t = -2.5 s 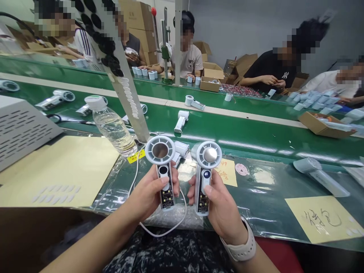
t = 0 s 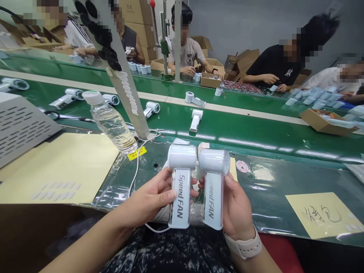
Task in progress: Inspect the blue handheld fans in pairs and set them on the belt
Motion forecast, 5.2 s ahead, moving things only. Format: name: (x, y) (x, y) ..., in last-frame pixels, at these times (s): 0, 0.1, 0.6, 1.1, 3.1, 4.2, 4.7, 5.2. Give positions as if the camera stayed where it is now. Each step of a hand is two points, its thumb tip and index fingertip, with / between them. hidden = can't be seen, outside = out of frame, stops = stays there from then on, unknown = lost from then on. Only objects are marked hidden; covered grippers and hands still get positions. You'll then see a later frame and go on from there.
light blue handheld fan: (181, 184) (183, 185) (183, 185) (178, 181) hidden (207, 178) (262, 147) hidden
light blue handheld fan: (214, 186) (213, 187) (209, 188) (205, 187) hidden (200, 206) (271, 153) hidden
left hand: (181, 192)/(189, 167) (181, 193)/(189, 167) (179, 193)/(189, 171) (177, 184)/(187, 171) unknown
right hand: (223, 174)/(213, 168) (218, 174)/(211, 166) (212, 175)/(203, 171) (209, 174)/(199, 169) unknown

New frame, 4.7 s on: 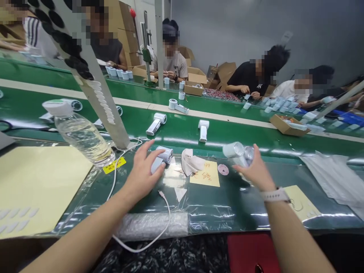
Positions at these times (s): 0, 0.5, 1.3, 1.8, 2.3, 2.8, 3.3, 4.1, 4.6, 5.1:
light blue handheld fan: (235, 154) hidden hidden (279, 179) (279, 179) (279, 179) hidden hidden hidden hidden
light blue handheld fan: (248, 157) hidden hidden (287, 182) (287, 182) (287, 182) hidden hidden hidden hidden
light blue handheld fan: (156, 124) (156, 124) (130, 125) hidden hidden hidden hidden (74, 207) (70, 213) (117, 242)
light blue handheld fan: (203, 130) (203, 130) (154, 124) (91, 165) (118, 165) (113, 172) (107, 173) (122, 177) (127, 185) (150, 226)
white charging cable: (142, 249) (142, 249) (142, 249) (142, 249) (141, 268) (124, 272) outside outside (137, 253) (137, 253)
pale pink wiping cloth: (192, 162) (192, 162) (192, 162) (192, 162) (192, 162) (192, 162) (192, 162) (192, 162) (187, 166) (183, 166)
left hand: (165, 167)/(166, 155) (160, 168)/(158, 151) (155, 167)/(160, 155) (138, 156)/(164, 161) (67, 171)/(127, 164) (61, 177)/(125, 177) (57, 176)/(117, 179) (63, 201)/(134, 189) (77, 189)/(131, 193) (144, 188)/(160, 213)
right hand: (234, 167)/(250, 149) (259, 149)/(264, 142) (159, 133)/(163, 131) (156, 190)/(156, 176) (150, 207)/(147, 211) (134, 221)/(145, 236) (133, 233)/(141, 245) (152, 203)/(154, 224) (193, 167)/(189, 166) (194, 164)/(191, 167)

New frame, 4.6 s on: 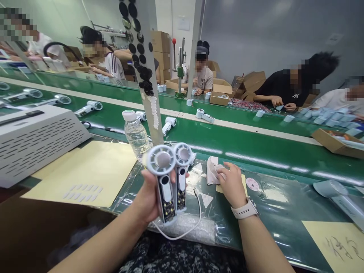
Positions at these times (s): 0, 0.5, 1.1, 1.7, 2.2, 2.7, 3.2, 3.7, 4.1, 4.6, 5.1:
light blue handheld fan: (164, 182) (186, 207) (187, 227) (184, 220) (175, 185) (177, 180) (181, 182) (178, 180) (179, 182) (179, 183) (186, 192)
light blue handheld fan: (181, 174) (201, 207) (204, 236) (201, 226) (209, 189) (212, 192) (213, 193) (218, 195) (221, 195) (220, 194) (222, 196)
pale pink wiping cloth: (214, 171) (210, 170) (211, 191) (209, 174) (202, 178) stops
left hand: (146, 171)/(174, 184) (182, 182)/(192, 208) (193, 196)/(198, 232) (185, 189)/(191, 225) (184, 190)/(189, 186) (187, 200)/(188, 178) (189, 196)/(190, 178) (186, 188)/(185, 179) (186, 191)/(188, 183) (186, 190)/(187, 183) (187, 185)/(185, 183)
right hand: (220, 173)/(215, 172) (221, 170)/(218, 172) (208, 202)/(192, 176) (211, 164)/(206, 159) (207, 215)/(202, 183) (210, 206)/(205, 186) (213, 206)/(206, 187) (218, 198)/(212, 190) (222, 197)/(213, 193) (220, 195)/(211, 189) (228, 191)/(210, 200)

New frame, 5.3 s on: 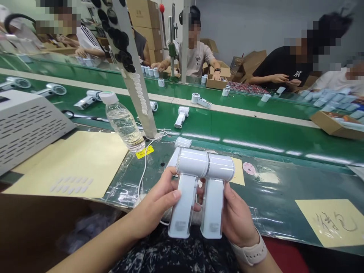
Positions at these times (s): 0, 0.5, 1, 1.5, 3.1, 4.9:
light blue handheld fan: (187, 191) (192, 190) (186, 189) (192, 189) (128, 159) hidden
light blue handheld fan: (215, 193) (218, 193) (225, 195) (221, 192) (284, 189) hidden
left hand: (185, 190)/(187, 174) (191, 196)/(194, 175) (185, 174)/(197, 186) (192, 188)/(195, 175) (144, 166)/(152, 151) (180, 156)/(173, 143)
right hand: (225, 181)/(206, 179) (221, 180)/(208, 186) (232, 182)/(219, 187) (226, 177)/(215, 172) (260, 193)/(256, 179) unknown

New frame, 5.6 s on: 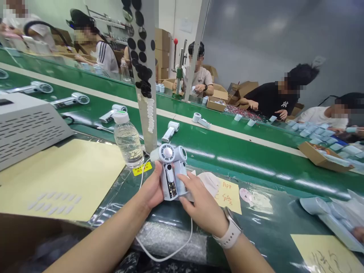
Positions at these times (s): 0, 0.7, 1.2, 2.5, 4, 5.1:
light blue handheld fan: (169, 171) (170, 190) (157, 192) (179, 197) (185, 204) (169, 181)
light blue handheld fan: (181, 170) (183, 175) (176, 176) (216, 206) (213, 214) (215, 218)
white charging cable: (162, 260) (162, 269) outside (175, 240) stops
left hand: (159, 159)/(174, 168) (149, 178)/(171, 182) (135, 175)/(164, 185) (178, 208)/(179, 182) (180, 208)/(183, 195) (169, 192)/(161, 179)
right hand: (186, 195)/(179, 178) (171, 225)/(173, 234) (174, 234)/(176, 248) (215, 214)/(206, 198) (215, 223)/(202, 214) (219, 241)/(205, 211)

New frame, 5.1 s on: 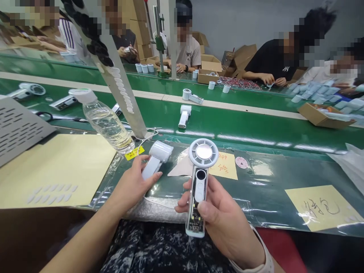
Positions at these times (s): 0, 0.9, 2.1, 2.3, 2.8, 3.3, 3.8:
light blue handheld fan: (155, 159) (146, 171) stops
light blue handheld fan: (200, 184) (175, 191) (245, 183) (246, 185) (239, 185) (209, 181) (169, 183)
clear plastic water bottle: (106, 123) (106, 123) (137, 132) (139, 128) (152, 134) (106, 126) (102, 121)
left hand: (161, 171)/(152, 160) (73, 184)/(73, 186) (156, 144)/(177, 141) (156, 142)/(173, 142) (149, 149)/(148, 125) (126, 132)/(97, 118) (167, 180)/(176, 182)
right hand: (200, 204)/(192, 180) (173, 223)/(168, 183) (243, 193)/(233, 178) (244, 199)/(234, 183) (235, 195)/(226, 181) (207, 189)/(198, 183) (176, 192)/(171, 175)

